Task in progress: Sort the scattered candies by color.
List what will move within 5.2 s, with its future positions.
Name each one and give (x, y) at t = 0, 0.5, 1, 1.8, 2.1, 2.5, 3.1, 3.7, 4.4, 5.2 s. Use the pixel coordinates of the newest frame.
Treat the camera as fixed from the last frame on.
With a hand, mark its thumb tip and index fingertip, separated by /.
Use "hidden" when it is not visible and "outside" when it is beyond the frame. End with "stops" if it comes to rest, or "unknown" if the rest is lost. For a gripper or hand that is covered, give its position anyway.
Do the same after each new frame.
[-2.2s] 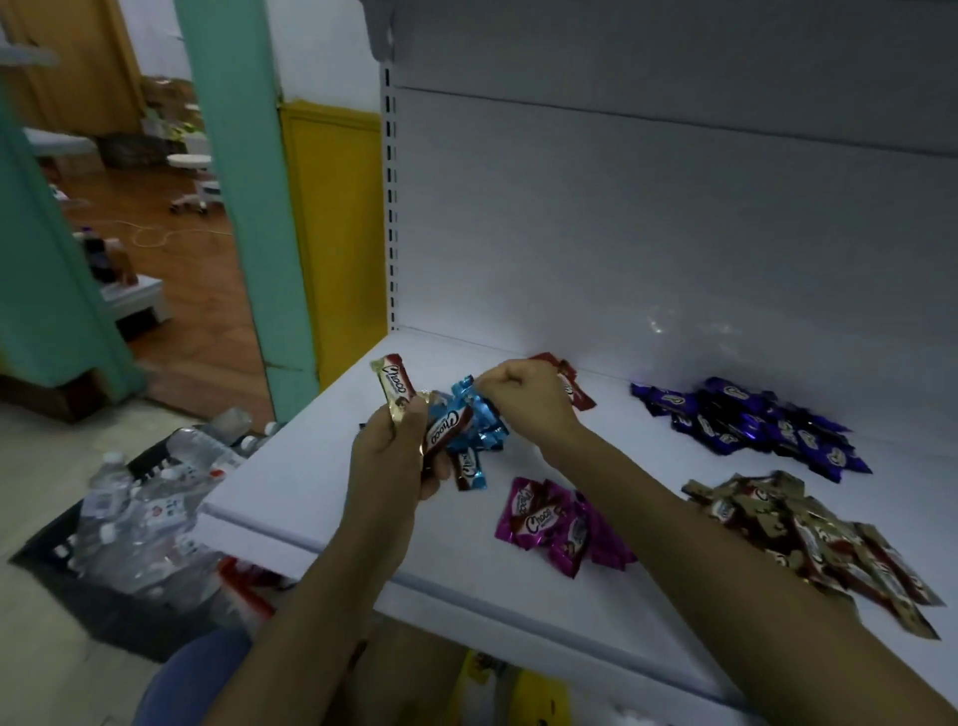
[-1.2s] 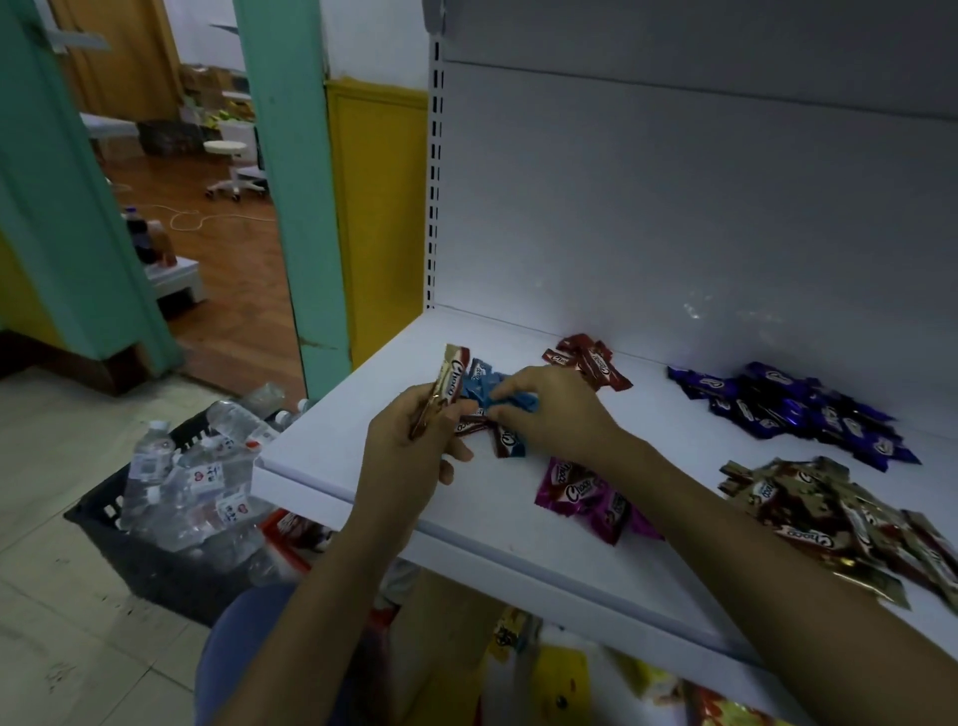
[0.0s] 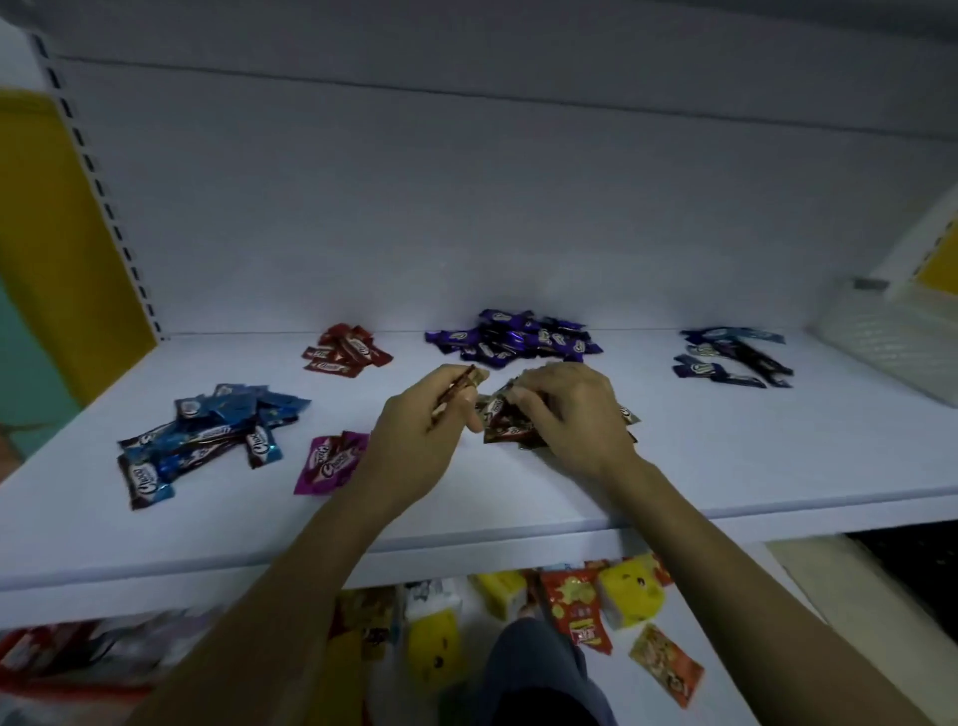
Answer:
bunch of mixed-color candies: (730, 356) (730, 356) (730, 356) (728, 361) (727, 360) (762, 367) (756, 363) (727, 320) (641, 335) (246, 390)
blue candy: hidden hidden hidden hidden hidden hidden hidden (725, 365) (690, 323) (319, 357)
blue candy: hidden hidden hidden hidden hidden hidden hidden (759, 299) (666, 303) (249, 321)
red candy: hidden hidden hidden hidden hidden hidden hidden (742, 301) (646, 308) (220, 348)
pink candy: hidden hidden hidden hidden hidden hidden hidden (728, 302) (627, 314) (186, 384)
left hand: (467, 387)/(488, 374) (564, 374)/(576, 348) (684, 374)/(672, 334) (774, 377)/(721, 319) (775, 375)/(730, 330) (807, 392)/(762, 323) (784, 373)/(764, 346) (743, 305)/(746, 298) (652, 313)/(650, 317) (239, 354)/(235, 348)
right hand: (516, 384)/(510, 396) (631, 376)/(620, 397) (692, 368)/(680, 372) (743, 324)/(732, 315) (741, 339)/(727, 331) (777, 326)/(767, 319) (780, 326)/(768, 313) (774, 319)/(764, 312) (701, 332)/(691, 316) (333, 363)/(329, 347)

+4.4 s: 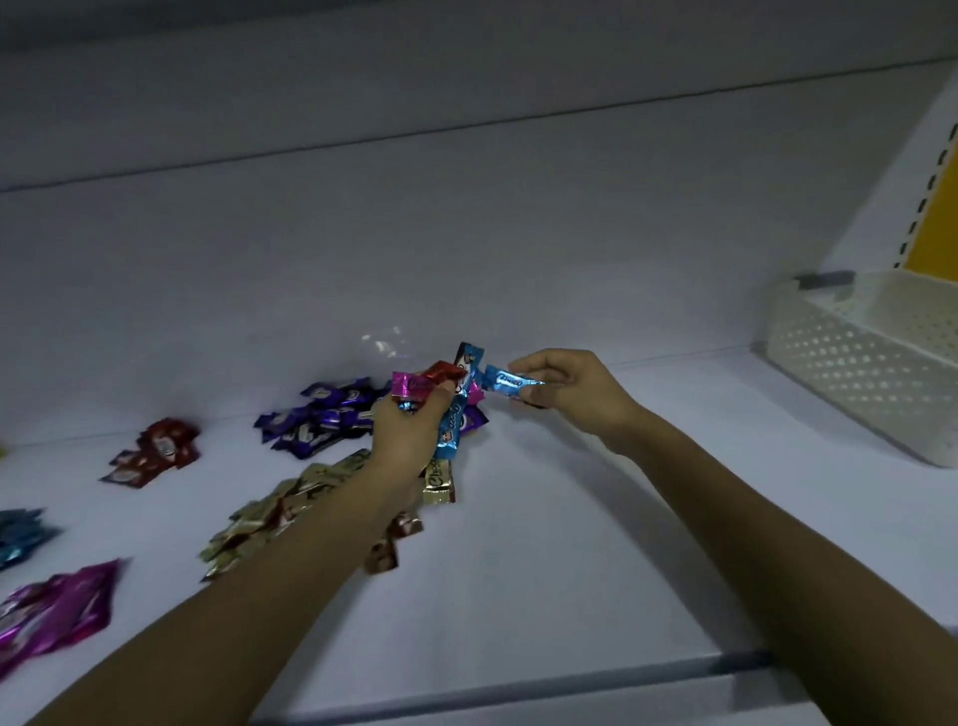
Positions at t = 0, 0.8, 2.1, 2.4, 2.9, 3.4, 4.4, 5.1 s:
bunch of mixed-color candies: (446, 407) outside outside outside outside outside outside outside
blue candy: (510, 383) outside hidden hidden hidden hidden hidden hidden
blue candy: (467, 364) outside outside outside outside hidden hidden hidden
red candy: (440, 374) outside outside outside outside outside (101, 453) hidden
pink candy: (412, 386) outside outside outside outside outside outside outside
left hand: (449, 380)/(447, 385) outside outside outside outside outside outside outside
right hand: (522, 393)/(513, 374) outside outside outside outside outside (92, 450)/(97, 443) outside

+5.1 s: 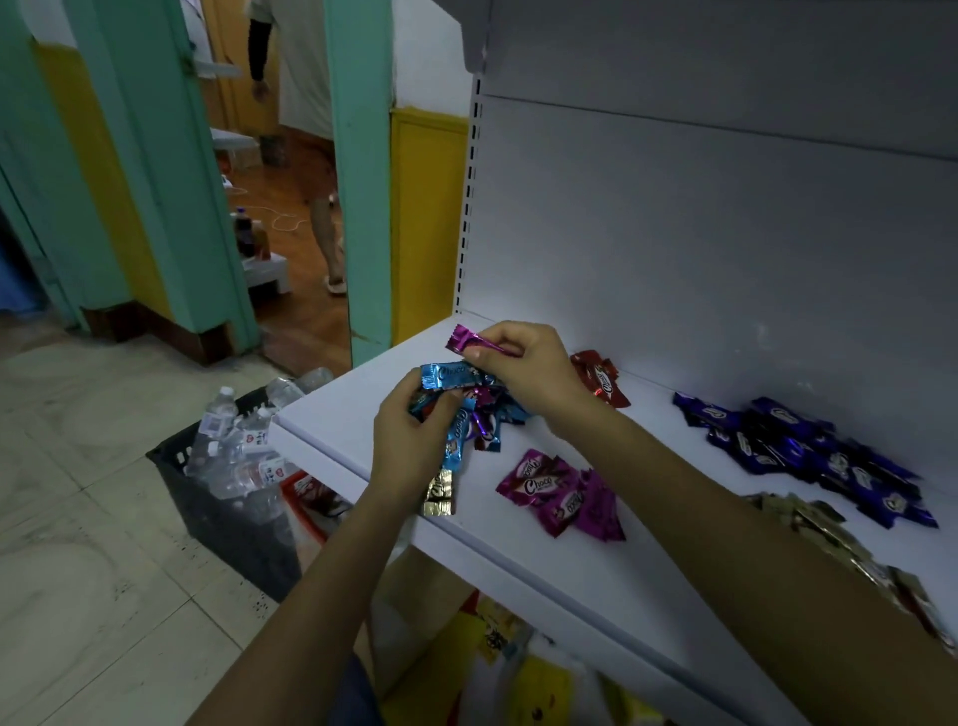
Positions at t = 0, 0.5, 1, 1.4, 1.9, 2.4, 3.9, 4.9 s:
bunch of mixed-color candies: (452, 419) (459, 432) (458, 438) (458, 436) (446, 425) (448, 397) (758, 467) (718, 440)
pink candy: (472, 343) (485, 379) (539, 375) (534, 454) stops
blue candy: (449, 374) (455, 393) (463, 405) (464, 404) (487, 373) hidden hidden hidden
purple candy: hidden hidden (483, 434) (481, 433) hidden hidden (826, 421) hidden
pink candy: hidden hidden hidden hidden hidden (458, 357) (765, 414) (821, 431)
gold candy: hidden hidden hidden hidden hidden hidden (769, 497) (711, 473)
left hand: (452, 388)/(456, 368) (459, 405)/(464, 367) (456, 411)/(462, 401) (457, 411)/(460, 401) (442, 391)/(439, 386) (436, 365)/(427, 354) (763, 432)/(763, 407) (747, 422)/(722, 398)
right hand: (465, 351)/(465, 352) (472, 380)/(476, 382) (543, 378)/(530, 379) (527, 428)/(521, 407) (485, 356)/(484, 352) (444, 415)/(462, 383) (853, 414)/(850, 419) (839, 439)/(842, 430)

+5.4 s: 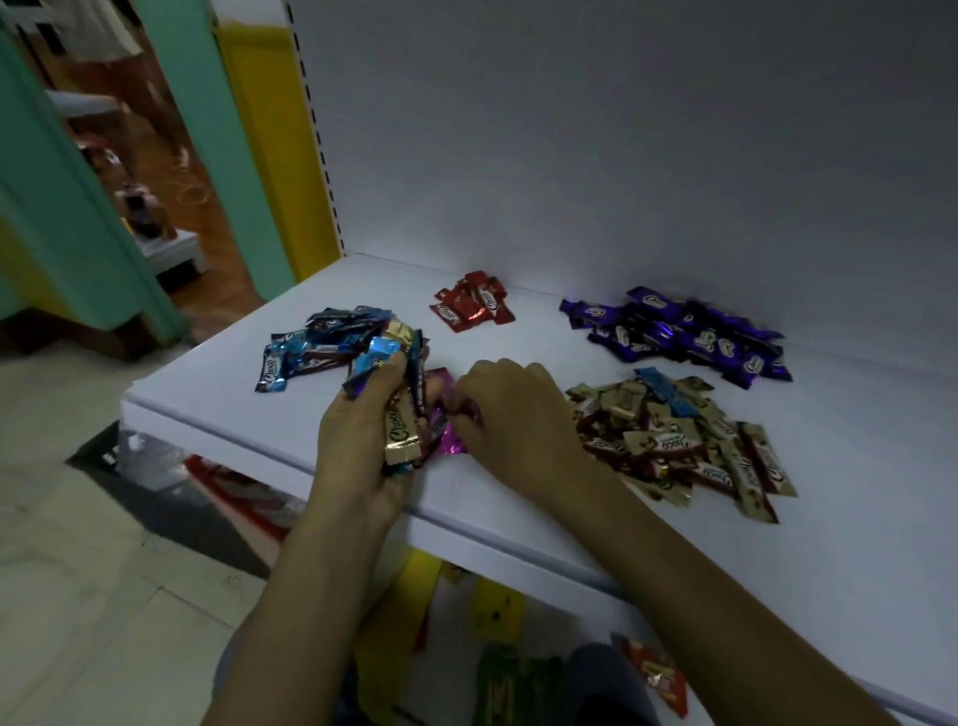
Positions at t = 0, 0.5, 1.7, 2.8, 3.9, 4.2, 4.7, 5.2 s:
bunch of mixed-color candies: (394, 392) (520, 383) (320, 366) (283, 388) (304, 372) (348, 352) (600, 406) (516, 365)
blue candy: hidden (544, 367) (344, 355) (345, 310) hidden hidden hidden hidden
gold candy: (400, 332) (529, 329) (321, 310) (283, 333) (381, 283) (517, 324) hidden hidden
gold candy: (401, 428) (521, 422) (332, 402) (282, 426) (305, 392) (408, 397) (593, 405) (511, 334)
purple candy: hidden hidden hidden hidden hidden hidden (617, 425) (566, 427)
left hand: (407, 356)/(423, 343) (528, 355)/(536, 342) (320, 333)/(333, 319) (281, 359)/(296, 369) (302, 337)/(310, 343) (359, 324)/(376, 345) (591, 362)/(629, 373) (503, 301)/(576, 308)
right hand: (453, 398)/(451, 401) (639, 359)/(664, 370) (323, 316)/(344, 348) (351, 308)/(338, 306) (399, 286)/(391, 278) (532, 346)/(521, 320) (668, 397)/(643, 395) (518, 352)/(509, 305)

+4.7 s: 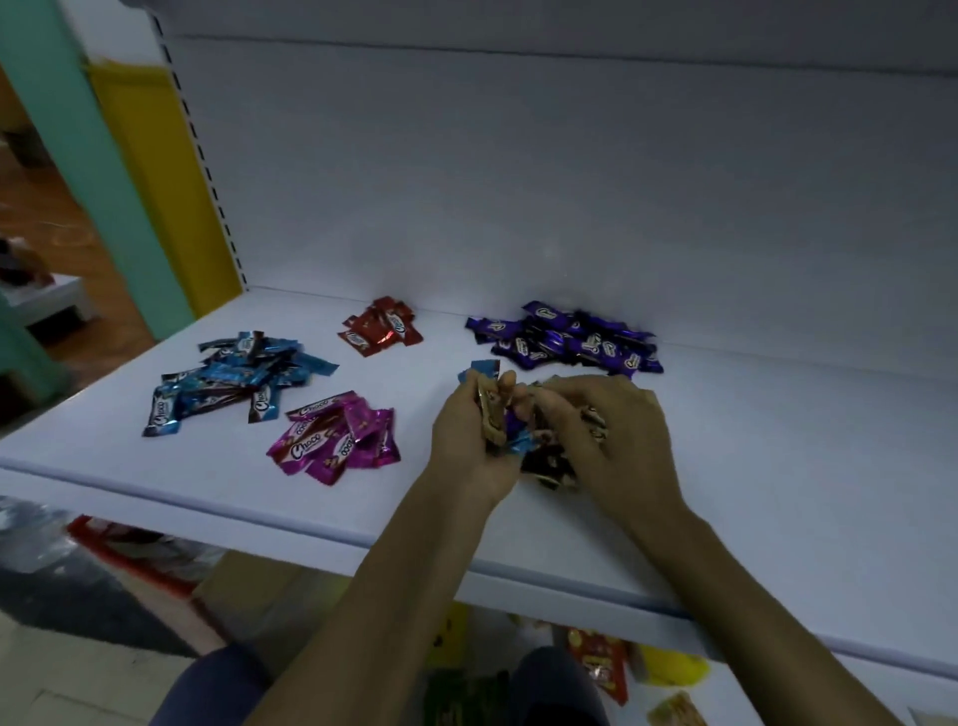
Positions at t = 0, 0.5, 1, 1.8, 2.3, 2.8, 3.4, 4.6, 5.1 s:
bunch of mixed-color candies: (495, 409) (409, 377) (420, 435) (462, 438) (202, 377) (153, 377) hidden hidden hidden
gold candy: (489, 409) (402, 349) (515, 364) hidden hidden hidden hidden hidden hidden
blue candy: hidden hidden (408, 375) (479, 380) (244, 333) hidden hidden hidden hidden
blue candy: hidden hidden hidden hidden hidden (189, 341) (213, 346) hidden hidden
blue candy: hidden hidden (431, 489) (462, 495) hidden hidden hidden (357, 308) (235, 350)
purple candy: (512, 424) (467, 431) (420, 439) hidden hidden hidden (151, 385) (228, 335) (164, 371)
left hand: (485, 370)/(515, 375) (392, 319)/(458, 320) (415, 382)/(438, 370) (468, 394)/(473, 376) (214, 355)/(231, 358) (149, 358)/(171, 362) (163, 381)/(153, 360) (232, 344)/(243, 356) (156, 375)/(192, 402)
right hand: (542, 391)/(529, 393) (409, 365)/(398, 322) (536, 364)/(524, 343) (500, 352)/(490, 355) (267, 305)/(258, 310) (218, 286)/(238, 313) (223, 318)/(229, 324) (368, 310)/(362, 302) (231, 333)/(252, 337)

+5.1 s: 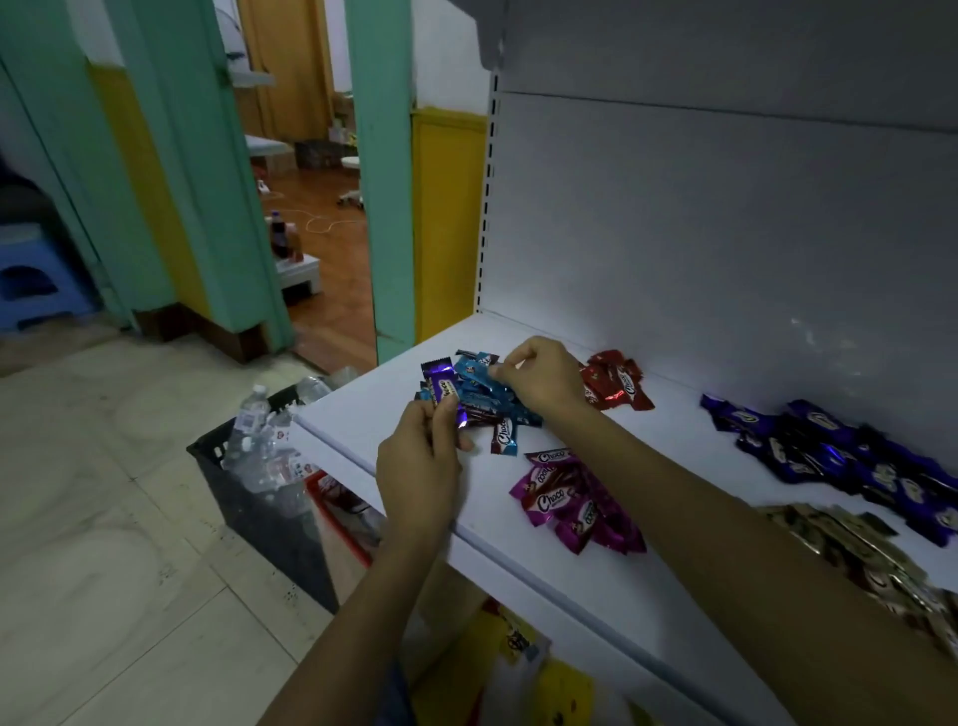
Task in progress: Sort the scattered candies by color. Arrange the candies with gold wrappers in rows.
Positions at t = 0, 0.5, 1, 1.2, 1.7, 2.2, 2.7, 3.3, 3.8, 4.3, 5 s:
purple candy: (443, 388) (647, 360) (829, 421) (836, 424) hidden hidden hidden hidden hidden hidden hidden
bunch of gold candies: (861, 561) (861, 561) (861, 561) (861, 561) (861, 561) (861, 561) outside outside outside outside outside
left hand: (444, 394)/(459, 423) (655, 387)/(632, 397) (912, 590)/(800, 481) (890, 571)/(799, 484) outside/(887, 526) outside/(896, 522) (896, 551)/(872, 512) outside outside outside outside
right hand: (488, 361)/(504, 369) (652, 357)/(651, 349) (868, 427)/(861, 438) (893, 429)/(873, 435) outside outside outside outside outside outside outside

